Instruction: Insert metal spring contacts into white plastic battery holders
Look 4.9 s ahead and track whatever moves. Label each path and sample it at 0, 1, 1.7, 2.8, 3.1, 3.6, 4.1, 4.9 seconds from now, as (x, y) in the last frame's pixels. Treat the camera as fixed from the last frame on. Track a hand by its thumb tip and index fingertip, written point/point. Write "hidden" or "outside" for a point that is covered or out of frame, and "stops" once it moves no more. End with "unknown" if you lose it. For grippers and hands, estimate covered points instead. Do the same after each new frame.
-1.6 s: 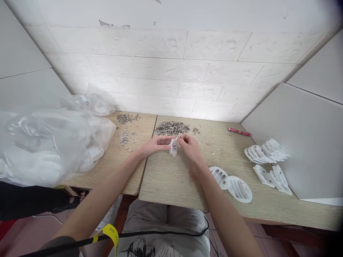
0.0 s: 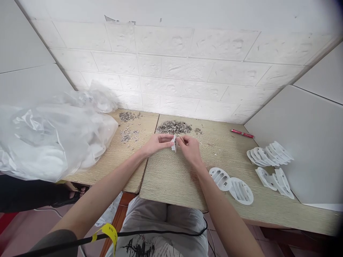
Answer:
round white plastic battery holder: (174, 143) (169, 135) (169, 136) (172, 138) (173, 140) (172, 140) (169, 136) (169, 138)
left hand: (175, 144)/(177, 138) (167, 130)/(170, 132) (168, 131)/(171, 132) (170, 135)/(173, 132) (173, 138)/(177, 134) (173, 139)/(177, 136) (167, 130)/(171, 133) (168, 131)/(172, 135)
right hand: (177, 138)/(182, 146) (188, 140)/(188, 142) (178, 139)/(179, 141) (178, 136)/(183, 142) (176, 136)/(184, 143) (175, 137)/(185, 144) (178, 136)/(177, 140) (177, 141)/(172, 140)

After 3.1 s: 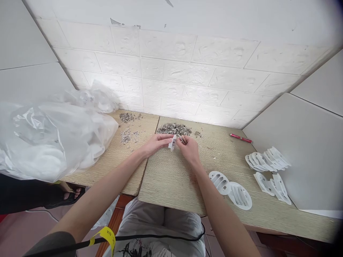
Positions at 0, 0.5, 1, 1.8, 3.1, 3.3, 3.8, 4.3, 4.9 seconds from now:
thin metal hand tool: (181, 140) (181, 141) (182, 140) (181, 145) (177, 149) (179, 145) (178, 146) stops
left hand: (173, 140)/(178, 137) (174, 141)/(177, 138) (168, 133)/(171, 136) (169, 134)/(173, 137) (175, 140)/(177, 142) (169, 133)/(172, 139) (169, 132)/(170, 138) (170, 135)/(172, 141) (173, 138)/(176, 142)
right hand: (177, 139)/(184, 146) (175, 139)/(185, 147) (179, 138)/(177, 142) (177, 143)/(172, 143) (179, 146)/(174, 150) (176, 143)/(174, 148) (176, 145)/(174, 151) (176, 146)/(174, 150) (178, 147)/(173, 149)

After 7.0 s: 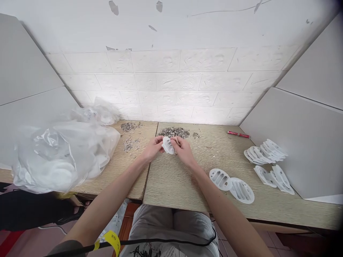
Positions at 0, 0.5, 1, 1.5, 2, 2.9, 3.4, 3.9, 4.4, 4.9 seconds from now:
round white plastic battery holder: (168, 146) (171, 147) (169, 152) (168, 157) (164, 180) (167, 149) (168, 146) (167, 145) (171, 143) (231, 155)
thin metal hand tool: (177, 142) (179, 142) (176, 143) (181, 140) (185, 139) (188, 139) (177, 143) (179, 146) (181, 150) (183, 153)
left hand: (170, 142)/(168, 144) (168, 138)/(169, 143) (168, 146)/(169, 146) (168, 155)/(168, 157) (161, 172)/(160, 174) (170, 144)/(170, 140) (167, 141)/(165, 140) (167, 140)/(165, 138) (165, 137)/(167, 138) (166, 141)/(167, 142)
right hand: (171, 140)/(169, 142) (173, 139)/(170, 141) (171, 143)/(169, 144) (175, 139)/(173, 141) (182, 139)/(178, 139) (184, 138)/(181, 138) (172, 143)/(171, 141) (166, 149)/(169, 137) (170, 148)/(175, 133) (224, 156)/(230, 151)

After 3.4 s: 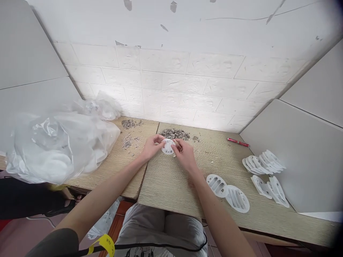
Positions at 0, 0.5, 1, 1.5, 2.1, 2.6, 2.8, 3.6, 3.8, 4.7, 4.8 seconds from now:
round white plastic battery holder: (168, 147) (168, 146) (171, 144) (231, 162) (237, 164) stops
round white plastic battery holder: (217, 186) (217, 186) (217, 186) (217, 186) (182, 169) (169, 166) (168, 162) (168, 142) (170, 144) (172, 148) (171, 149)
thin metal hand tool: (177, 145) (179, 148) (180, 152) (182, 155) stops
small metal spring contact: hidden hidden hidden hidden hidden hidden (184, 139) (177, 140) (176, 142) stops
left hand: (168, 142)/(166, 141) (167, 141)/(165, 139) (166, 137)/(167, 139) (166, 142)/(167, 143) (167, 145)/(170, 145) (171, 163)/(170, 160) (172, 156)/(171, 156) (167, 139)/(162, 141) (170, 142)/(165, 143) (171, 146)/(173, 142) (171, 145)/(172, 142)
right hand: (172, 145)/(171, 142) (165, 150)/(169, 138) (170, 149)/(176, 135) (222, 162)/(229, 158) (186, 155)/(183, 157) (186, 141)/(183, 143) (186, 140)/(184, 142) (178, 141)/(178, 141) (176, 143)/(176, 139) (176, 143)/(175, 144) (175, 144)/(174, 145)

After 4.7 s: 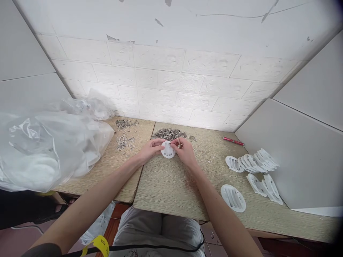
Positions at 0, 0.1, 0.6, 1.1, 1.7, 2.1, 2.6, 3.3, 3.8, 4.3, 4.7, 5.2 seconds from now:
round white plastic battery holder: (168, 149) (168, 150) (163, 149) (161, 145) (160, 147) (160, 147) (161, 144) (160, 145) (162, 144) (166, 153) stops
thin metal hand tool: (178, 156) (178, 156) (178, 156) (178, 156) (178, 156) (178, 156) (178, 156) (178, 156) (178, 156) (176, 151) (174, 147) (178, 143)
left hand: (168, 147)/(169, 142) (168, 146)/(168, 143) (167, 147)/(167, 143) (163, 144)/(166, 142) (164, 145)/(166, 145) (161, 145)/(166, 146) (160, 144)/(164, 146) (160, 145)/(163, 147) (166, 144)/(164, 137) (169, 152)/(170, 151) (169, 146)/(169, 151) (168, 149)/(169, 152)
right hand: (172, 144)/(171, 144) (171, 145)/(171, 145) (170, 142)/(170, 144) (166, 144)/(164, 141) (167, 145)/(165, 146) (166, 147)/(163, 148) (170, 143)/(170, 144) (164, 149)/(162, 152) (175, 140)/(174, 141) (169, 145)/(167, 146) (168, 147)/(168, 148) (165, 148)/(170, 146)

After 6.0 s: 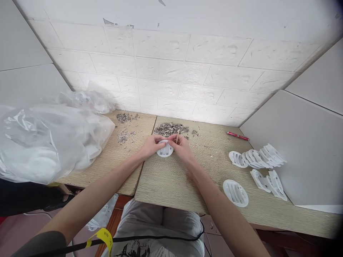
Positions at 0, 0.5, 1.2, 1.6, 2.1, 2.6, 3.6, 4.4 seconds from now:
round white plastic battery holder: (165, 148) (166, 136) (164, 138) (165, 140) (166, 138) (167, 140) (169, 141) (167, 146)
thin metal hand tool: (177, 138) (180, 136) (173, 143) (171, 143) (176, 141) (173, 141) (179, 136) hidden
left hand: (168, 143)/(169, 142) (164, 131)/(168, 131) (165, 132)/(167, 134) (167, 134)/(168, 136) (165, 132)/(168, 135) (168, 134)/(170, 137) (170, 139)/(169, 134) (168, 143)/(167, 143)
right hand: (167, 140)/(169, 140) (173, 136)/(172, 135) (173, 142)/(168, 141) (173, 143)/(168, 144) (175, 139)/(170, 139) (173, 141)/(169, 141) (174, 136)/(173, 139) (171, 141)/(169, 143)

